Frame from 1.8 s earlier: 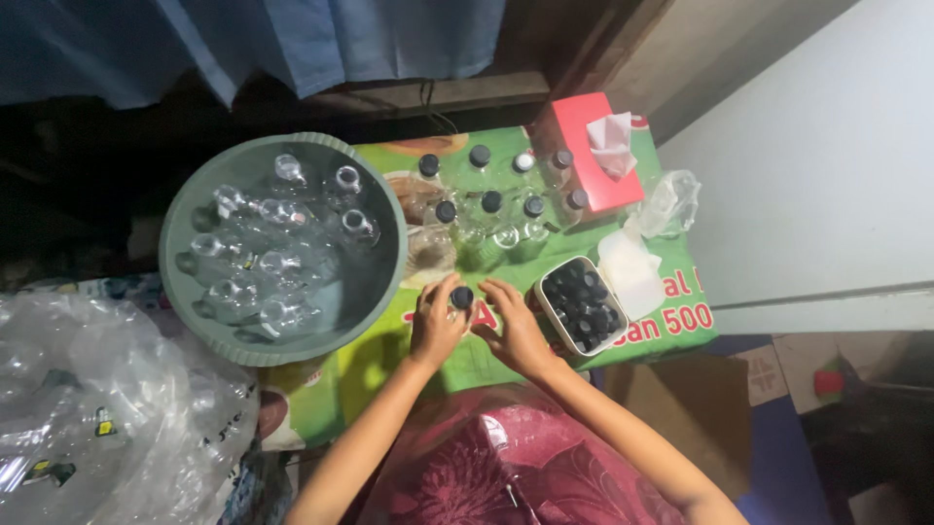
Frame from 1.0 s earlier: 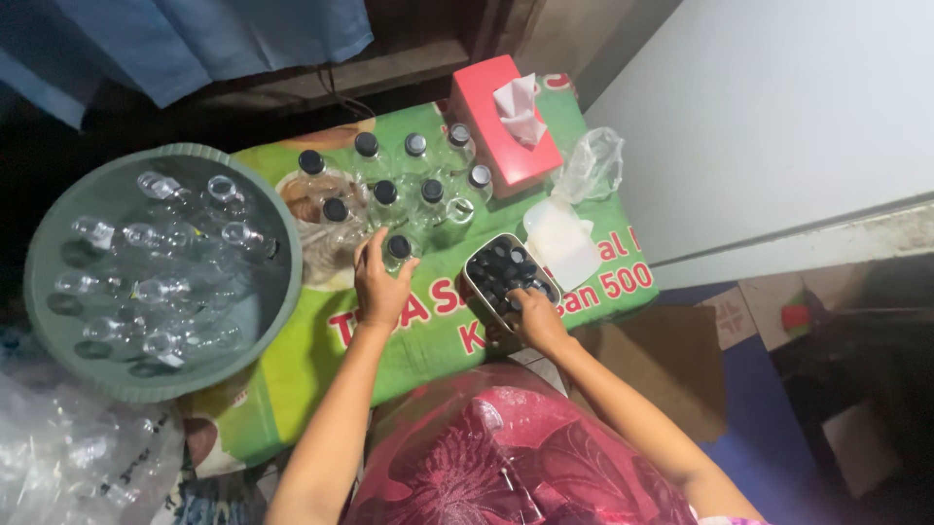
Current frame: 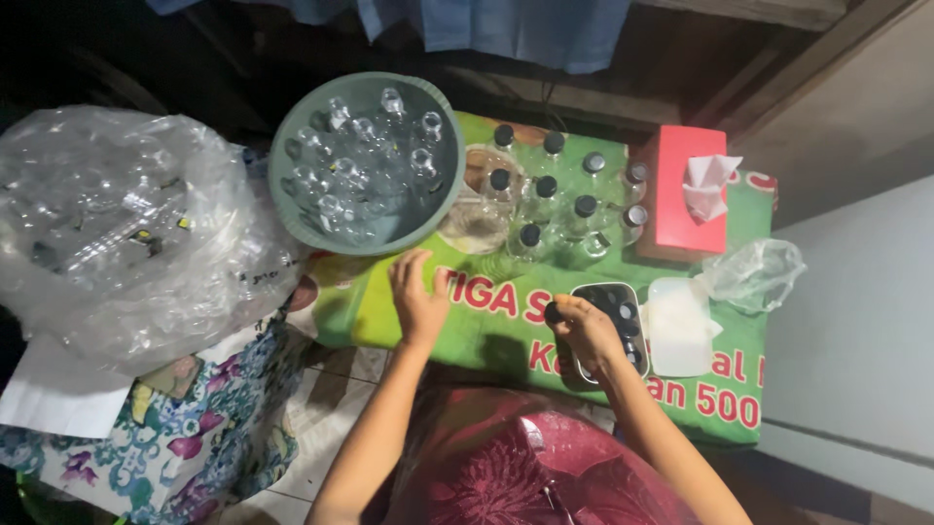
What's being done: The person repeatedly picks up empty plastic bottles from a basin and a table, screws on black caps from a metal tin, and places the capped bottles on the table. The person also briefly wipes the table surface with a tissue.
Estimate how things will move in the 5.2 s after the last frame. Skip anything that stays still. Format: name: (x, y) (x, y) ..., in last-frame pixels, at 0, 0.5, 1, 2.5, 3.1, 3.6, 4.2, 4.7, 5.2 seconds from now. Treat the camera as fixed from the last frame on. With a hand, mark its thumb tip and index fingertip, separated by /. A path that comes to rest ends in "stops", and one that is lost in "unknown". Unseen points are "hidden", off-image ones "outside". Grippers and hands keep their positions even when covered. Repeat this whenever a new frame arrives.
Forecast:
clear plastic bottle: (343, 217) (343, 217) (339, 194) (453, 272) (450, 273) (463, 243) (472, 221) stops
black bottle cap: (555, 312) (484, 292) (427, 281) (454, 260) (451, 263) (468, 234) (475, 212) stops
left hand: (442, 269)/(428, 252) (347, 224)/(317, 199) (348, 200)/(333, 177) (465, 279)/(461, 254) (461, 280)/(458, 255) (474, 250)/(466, 226) (485, 234)/(474, 198) (488, 251)/(483, 217) (490, 273)/(488, 246)
right hand: (559, 306)/(552, 297) (476, 299)/(477, 282) (424, 284)/(430, 275) (456, 275)/(454, 250) (454, 279)/(449, 254) (473, 286)/(488, 253) (490, 311)/(500, 288) (571, 314)/(585, 296) (590, 311)/(610, 300)

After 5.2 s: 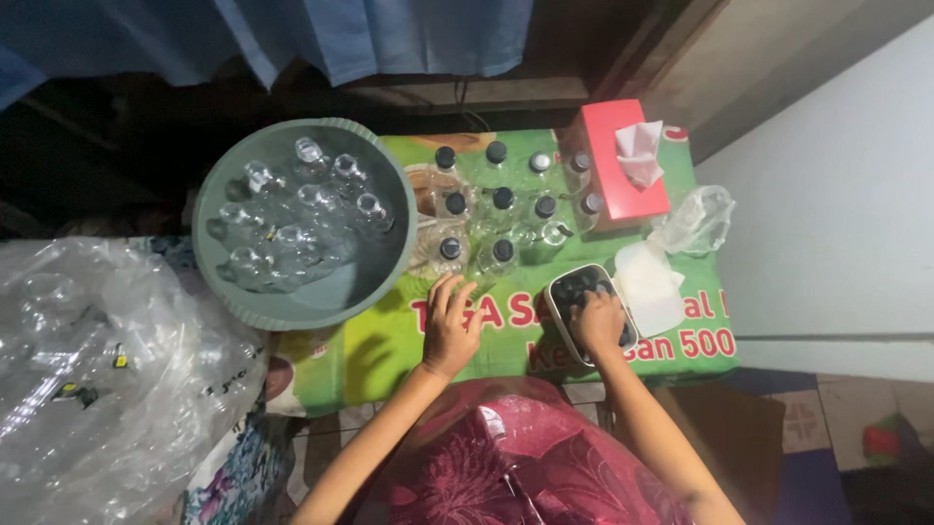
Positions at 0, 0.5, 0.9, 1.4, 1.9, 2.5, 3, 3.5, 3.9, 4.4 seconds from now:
clear plastic bottle: (299, 244) (299, 244) (299, 244) (299, 244) (304, 237) (346, 259) (431, 313) (436, 317) (434, 318) (429, 316)
black bottle cap: hidden (478, 300) (431, 298) (403, 291) (406, 302) (468, 258) (465, 296) (445, 311) (441, 311) (434, 311)
left hand: (480, 311)/(471, 285) (464, 308)/(459, 285) (428, 306)/(425, 292) (323, 253)/(295, 233) (303, 238)/(292, 216) (347, 264)/(325, 233) (448, 319)/(441, 293) (445, 320)/(436, 283) (448, 321)/(437, 286) (434, 323)/(429, 284)
right hand: (572, 308)/(586, 292) (474, 318)/(485, 307) (424, 319)/(436, 286) (393, 304)/(394, 278) (391, 311)/(396, 291) (461, 267)/(467, 247) (457, 310)/(466, 281) (445, 329)/(438, 300) (443, 326)/(432, 301) (431, 326)/(428, 299)

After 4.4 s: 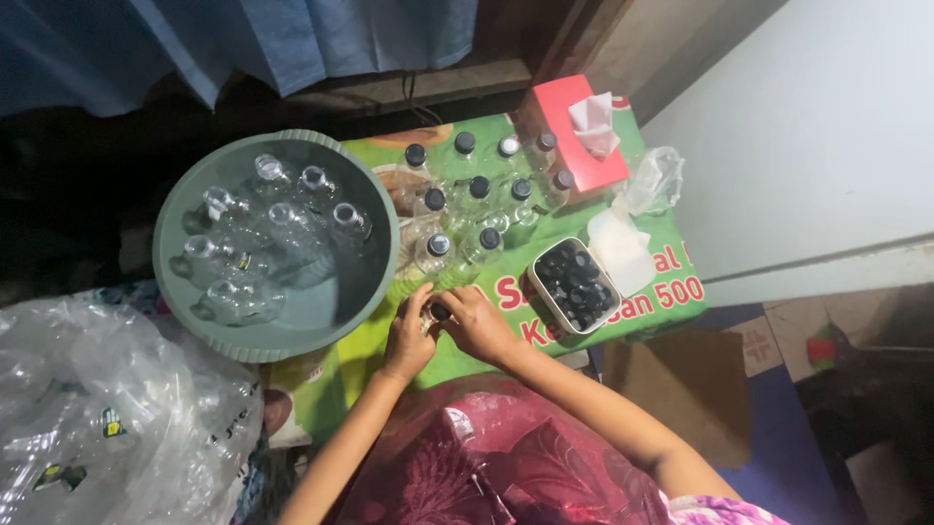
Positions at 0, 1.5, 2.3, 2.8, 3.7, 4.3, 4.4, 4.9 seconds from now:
clear plastic bottle: (433, 316) (541, 251) (528, 246) stops
black bottle cap: (439, 311) (543, 239) stops
clear plastic bottle: (241, 299) (241, 299) (241, 299) (241, 299) (240, 282) (315, 267) (377, 278) (439, 310)
black bottle cap: hidden hidden hidden hidden (446, 330) (456, 319) (467, 306) (483, 296)
left hand: (438, 323)/(428, 285) (511, 330)/(502, 298) (530, 336)/(527, 308) (500, 338)/(497, 319) (266, 290)/(217, 270) (315, 273)/(282, 253) (368, 286)/(345, 262) (449, 319)/(443, 290)
right hand: (440, 326)/(433, 300) (539, 254)/(544, 218) (545, 284)/(551, 276) (564, 276)/(571, 271) (457, 310)/(440, 317) (468, 302)/(453, 305) (481, 293)/(463, 292) (490, 292)/(479, 280)

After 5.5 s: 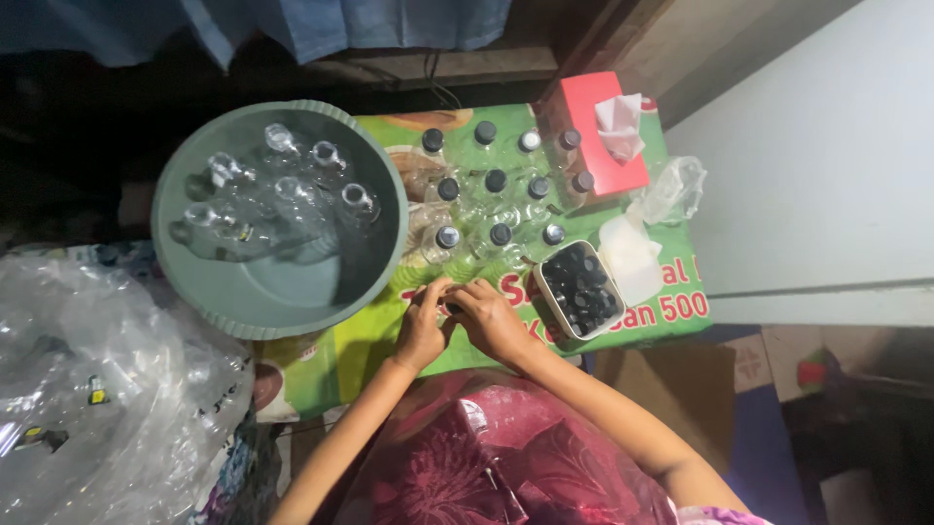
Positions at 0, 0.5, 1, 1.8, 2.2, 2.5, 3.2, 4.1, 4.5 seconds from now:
clear plastic bottle: (445, 309) (443, 309) (444, 308) (562, 336) (597, 333) (624, 310) (625, 257) (610, 247) (610, 247)
black bottle cap: (454, 305) (452, 303) (451, 301) (568, 327) (607, 324) (637, 304) (638, 247) (627, 239) (627, 239)
metal tin of black caps: (579, 289) (579, 289) (579, 289) (578, 304) (627, 331) (681, 312) (715, 287) (713, 280) (713, 280)
small clear plastic bag: (670, 191) (670, 191) (670, 191) (670, 191) (670, 191) (670, 191) (670, 191) (671, 202) (708, 144)
left hand: (455, 316)/(448, 279) (454, 315)/(450, 277) (450, 315)/(448, 281) (584, 338)/(585, 310) (618, 336)/(626, 309) (642, 315)/(656, 287) (649, 259)/(654, 233) (651, 264)/(649, 225) (643, 298)/(633, 266)
right hand: (456, 319)/(446, 299) (455, 317)/(447, 292) (552, 302)/(561, 288) (625, 323)/(624, 312) (677, 349)/(673, 329) (721, 335)/(721, 326) (757, 309)/(755, 304) (665, 236)/(662, 221) (699, 189)/(701, 169)

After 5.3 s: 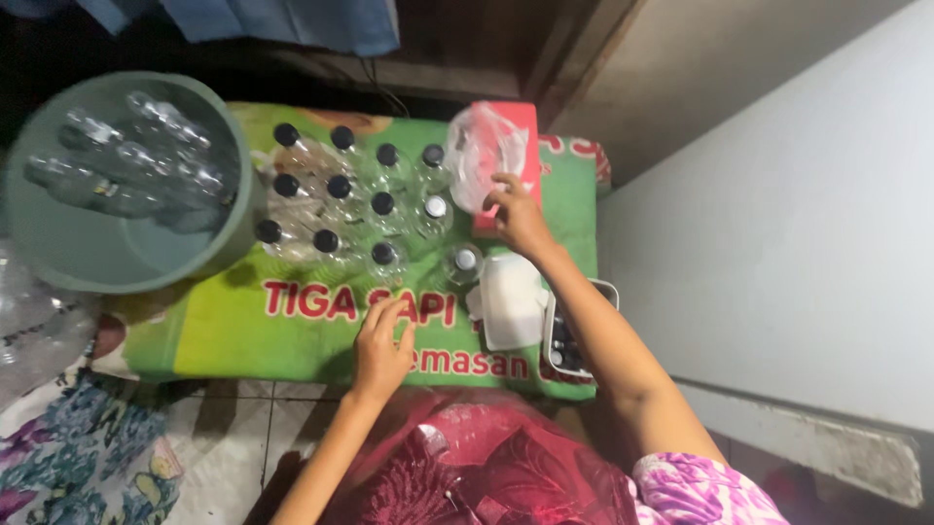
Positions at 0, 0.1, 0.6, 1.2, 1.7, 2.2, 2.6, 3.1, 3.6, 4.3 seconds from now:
translucent white plastic lid: (512, 302) (512, 302) (516, 301) (552, 180) (520, 170) stops
white tissue: (506, 293) (506, 293) (506, 293) (506, 293) (506, 293) (513, 290) (495, 308) (431, 334) (367, 331) (171, 293)
left hand: (411, 326)/(404, 303) (419, 328)/(414, 306) (467, 363)/(468, 343) (455, 355)/(455, 333) (439, 352)/(435, 333) (450, 362)/(449, 343) (461, 346)/(444, 318) (451, 324)/(449, 314) (378, 327)/(380, 313) (165, 288)/(162, 288)
right hand: (509, 217)/(497, 210) (528, 230)/(520, 221) (490, 345)/(502, 324) (537, 231)/(544, 219) (515, 222)/(517, 209) (504, 316)/(495, 284) (494, 317)/(496, 305) (435, 358)/(430, 301) (381, 336)/(375, 308) (259, 309)/(264, 295)

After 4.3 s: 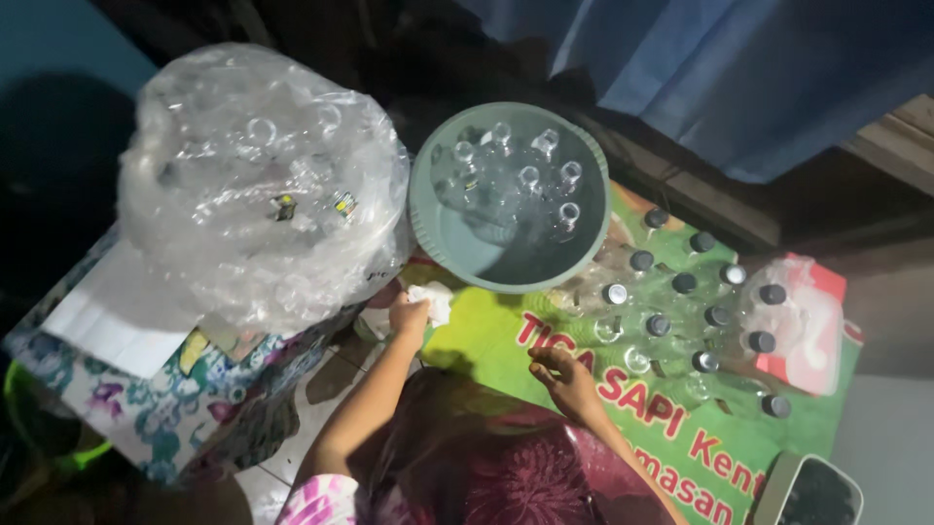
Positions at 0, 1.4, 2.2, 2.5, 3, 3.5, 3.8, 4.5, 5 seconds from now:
clear plastic bottle: (565, 220) (565, 220) (565, 220) (565, 220) (565, 220) (565, 220) (548, 240) (562, 328) (558, 351)
black bottle cap: hidden hidden hidden hidden hidden hidden hidden (628, 302) (597, 292)
metal tin of black caps: (814, 494) (814, 494) outside (754, 501) (601, 389) (592, 375) stops
left hand: (429, 297)/(421, 293) (566, 362)/(572, 351) (619, 474)/(622, 463) (603, 459)/(607, 447) (533, 380)/(537, 371) (544, 259)/(555, 222) (547, 251)/(551, 240) (585, 303)/(595, 272) (585, 312)/(599, 316)
right hand: (534, 368)/(533, 354) (638, 375)/(641, 369) (753, 516)/(766, 511) (670, 456)/(682, 454) (538, 359)/(538, 350) (543, 383)/(540, 365) (549, 386)/(548, 376) (631, 317)/(636, 289) (600, 302)/(599, 276)

